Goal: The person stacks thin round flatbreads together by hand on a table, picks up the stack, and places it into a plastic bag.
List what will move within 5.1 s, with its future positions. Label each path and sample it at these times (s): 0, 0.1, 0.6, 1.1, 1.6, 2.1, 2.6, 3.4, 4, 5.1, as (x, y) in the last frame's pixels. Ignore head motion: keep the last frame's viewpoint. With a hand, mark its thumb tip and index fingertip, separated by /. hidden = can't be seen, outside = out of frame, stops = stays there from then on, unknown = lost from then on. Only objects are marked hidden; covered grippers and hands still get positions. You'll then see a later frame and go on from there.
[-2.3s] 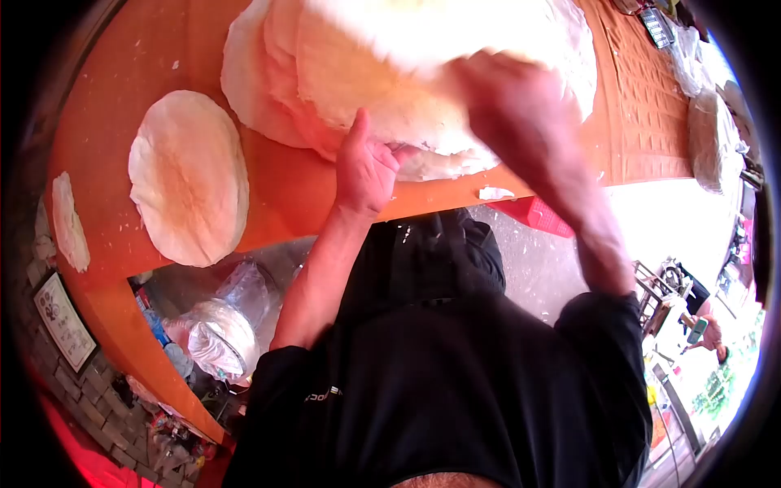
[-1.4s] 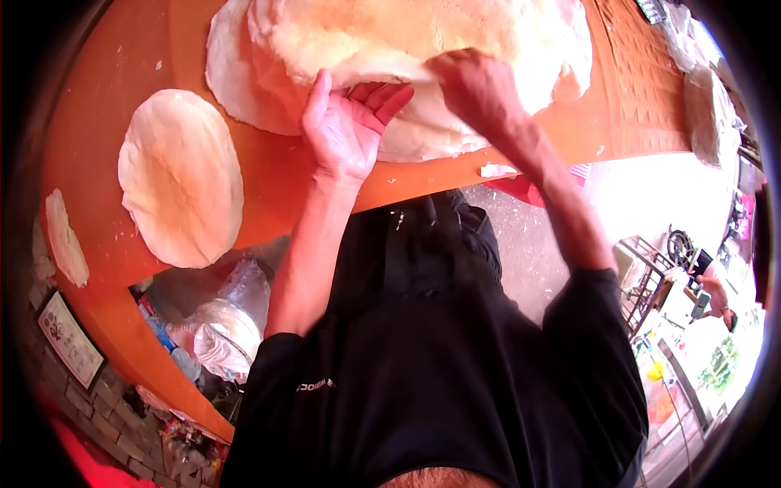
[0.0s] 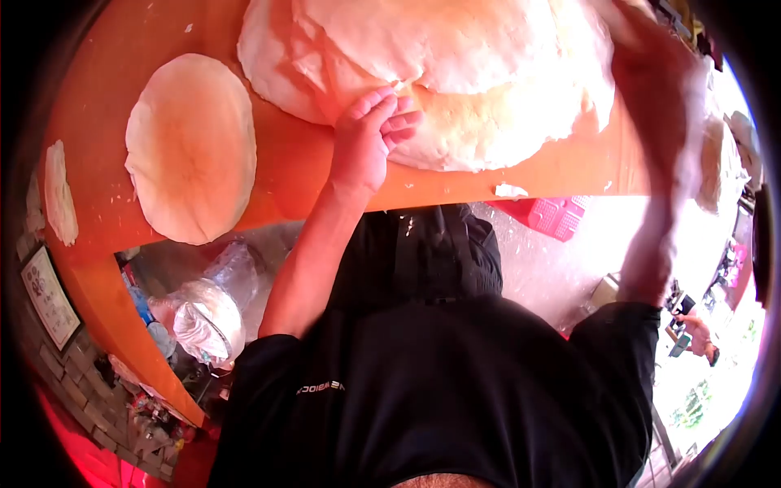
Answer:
smooth bunch of round flatbreads: (421, 43) (429, 36) (407, 26) (409, 47) (415, 56) (416, 73) (442, 55) (479, 32) stops
left hand: (389, 100)/(397, 92) (381, 83)/(390, 83) (388, 66)/(393, 71) (372, 77)/(384, 77) (354, 126)/(359, 123) (363, 118)/(377, 125) (367, 138)/(382, 141) (448, 92)/(450, 94) (461, 67)/(473, 66) (440, 94)/(441, 94)
right hand: (617, 14)/(626, 5) (524, 47)/(507, 42) (448, 44)/(442, 41) (467, 28)/(460, 23) (475, 79)/(465, 74) (462, 146)/(453, 122) (615, 21)/(633, 15) (518, 71)/(508, 65) (480, 86)/(490, 57) (517, 83)/(506, 69)

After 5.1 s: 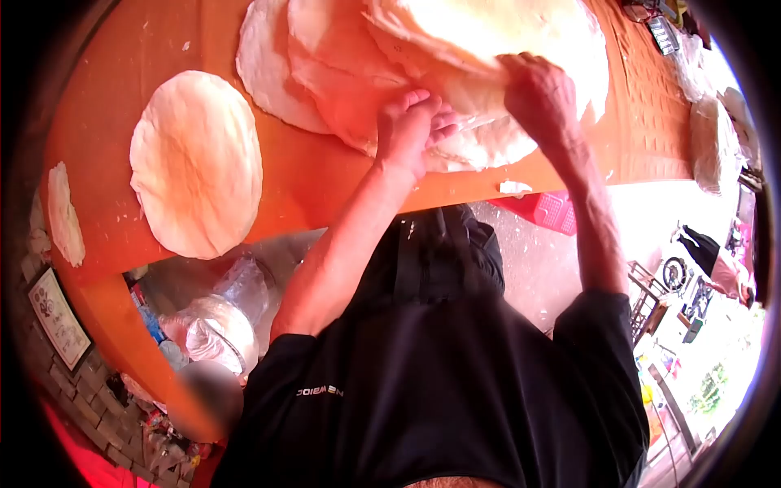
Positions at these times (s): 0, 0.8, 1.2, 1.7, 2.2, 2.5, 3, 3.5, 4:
smooth bunch of round flatbreads: (470, 37) (509, 33) (467, 62) (459, 58) (480, 55) (491, 46) (179, 177) (191, 183) (188, 166)
left hand: (438, 96)/(439, 96) (470, 44)/(463, 29) (379, 118)/(376, 99) (381, 103)/(377, 90) (405, 100)/(399, 87) (355, 81)/(347, 52) (161, 244)/(156, 234) (161, 242)/(159, 238) (137, 217)/(140, 208)
right hand: (511, 79)/(499, 67) (614, 109)/(575, 99) (573, 76)/(559, 71) (567, 63)/(555, 60) (587, 69)/(582, 58) (629, 7)/outside (212, 111)/(218, 107) (211, 105)/(225, 79) (208, 123)/(229, 80)

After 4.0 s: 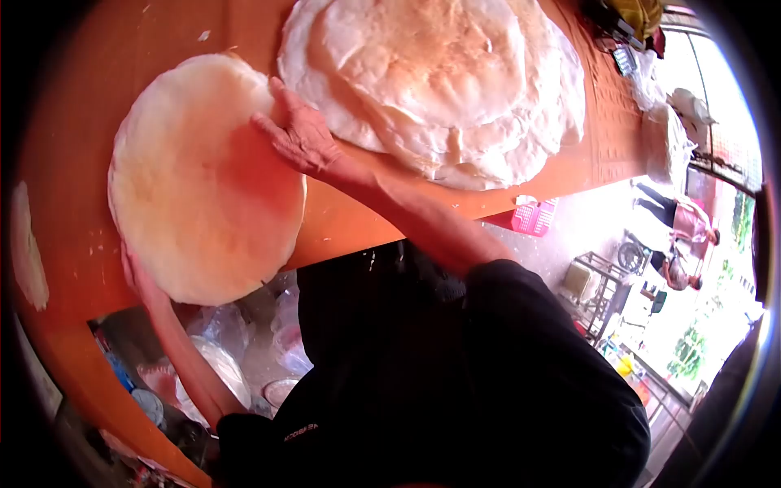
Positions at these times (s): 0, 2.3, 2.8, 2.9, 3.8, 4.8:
wrinkled bunch of round flatbreads: (433, 55) (549, 64) (531, 71) (500, 54) (546, 57) (458, 81)
left hand: (129, 245)/(128, 234) (486, 132)/(484, 133) (486, 73)/(485, 66) (481, 77)/(479, 74) (476, 77)/(473, 93) (416, 110)/(397, 93)
right hand: (255, 124)/(280, 78) (628, 53)/(623, 32) (609, 51)/(602, 39) (566, 67)/(559, 55) (646, 48)/(633, 21) (544, 93)/(537, 92)

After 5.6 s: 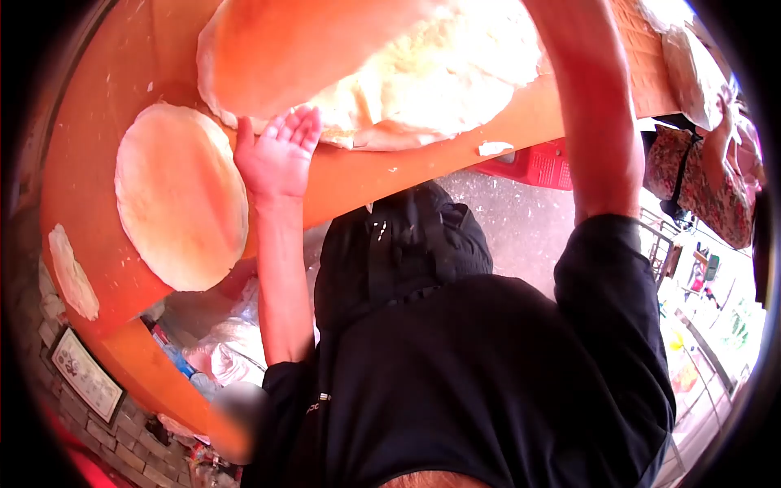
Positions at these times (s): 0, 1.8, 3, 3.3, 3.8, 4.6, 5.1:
wrinkled bunch of round flatbreads: (311, 43) (319, 36) (341, 38) (342, 55) (321, 45) (315, 31) (340, 48)
left hand: (236, 118)/(286, 98) (221, 103)/(250, 64) (276, 105)/(271, 98) (281, 122)/(276, 115) (264, 120)/(270, 110) (280, 120)/(280, 111) (276, 124)/(280, 110)
right hand: outside outside (439, 11)/(450, 19) outside outside unknown

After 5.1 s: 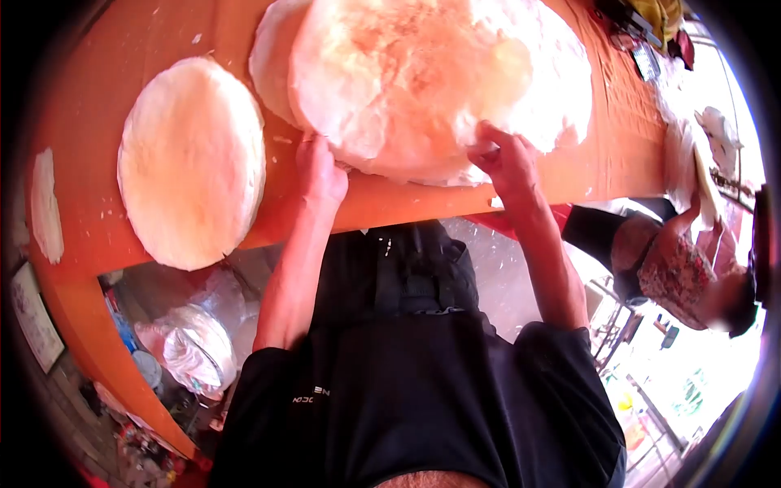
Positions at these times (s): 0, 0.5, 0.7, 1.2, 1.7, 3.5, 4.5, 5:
wrinkled bunch of round flatbreads: (409, 76) (419, 77) (415, 95) (418, 94) (152, 175) (191, 182) hidden hidden
left hand: (322, 124)/(327, 112) (345, 109)/(338, 93) (340, 149)/(332, 125) (311, 137)/(329, 128) (130, 252)/(123, 240) (148, 246)/(146, 236) (116, 164)/(127, 151) (115, 158)/(127, 140)
right hand: (485, 128)/(479, 128) (512, 156)/(477, 178) (543, 144)/(501, 127) (539, 96)/(542, 77) (217, 101)/(223, 102) (197, 86)/(188, 84) (207, 184)/(247, 151) (237, 171)/(267, 142)

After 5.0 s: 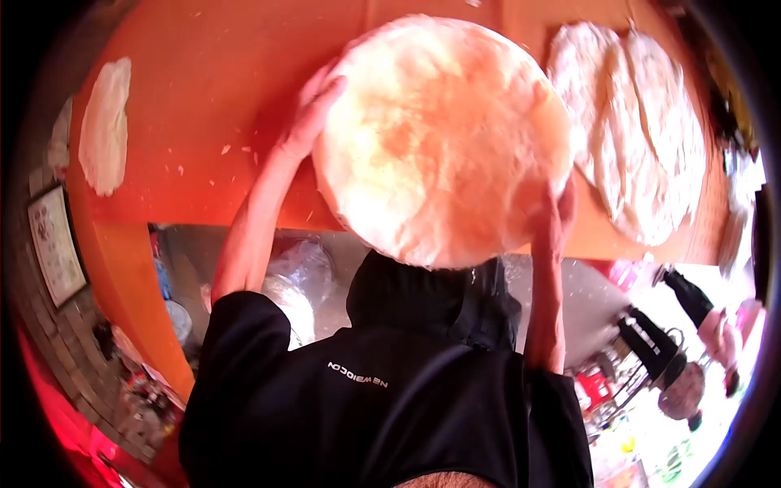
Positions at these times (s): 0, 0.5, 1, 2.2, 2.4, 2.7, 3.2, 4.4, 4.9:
stack of thin round flatbreads: (442, 140) (436, 140) (450, 140) (459, 143) stops
thin pale round flatbreads: hidden hidden (682, 123) (677, 121) (706, 143) (691, 165) (674, 172) (666, 162) (672, 181)
left hand: (345, 78)/(351, 62) (342, 107)/(334, 85) (336, 106)/(314, 67) (662, 206)/(656, 195) (667, 176)/(657, 173) (668, 163)/(662, 157) (633, 188)/(624, 180) (647, 166)/(648, 164) (638, 214)/(633, 207)
right hand: (547, 183)/(568, 167) (548, 168)/(563, 154) (558, 181)/(588, 168) (710, 160)/(708, 154) (720, 192)/(720, 193) (681, 206)/(687, 199) (725, 203)/(723, 185) (654, 176)/(656, 166) (679, 209)/(671, 195)

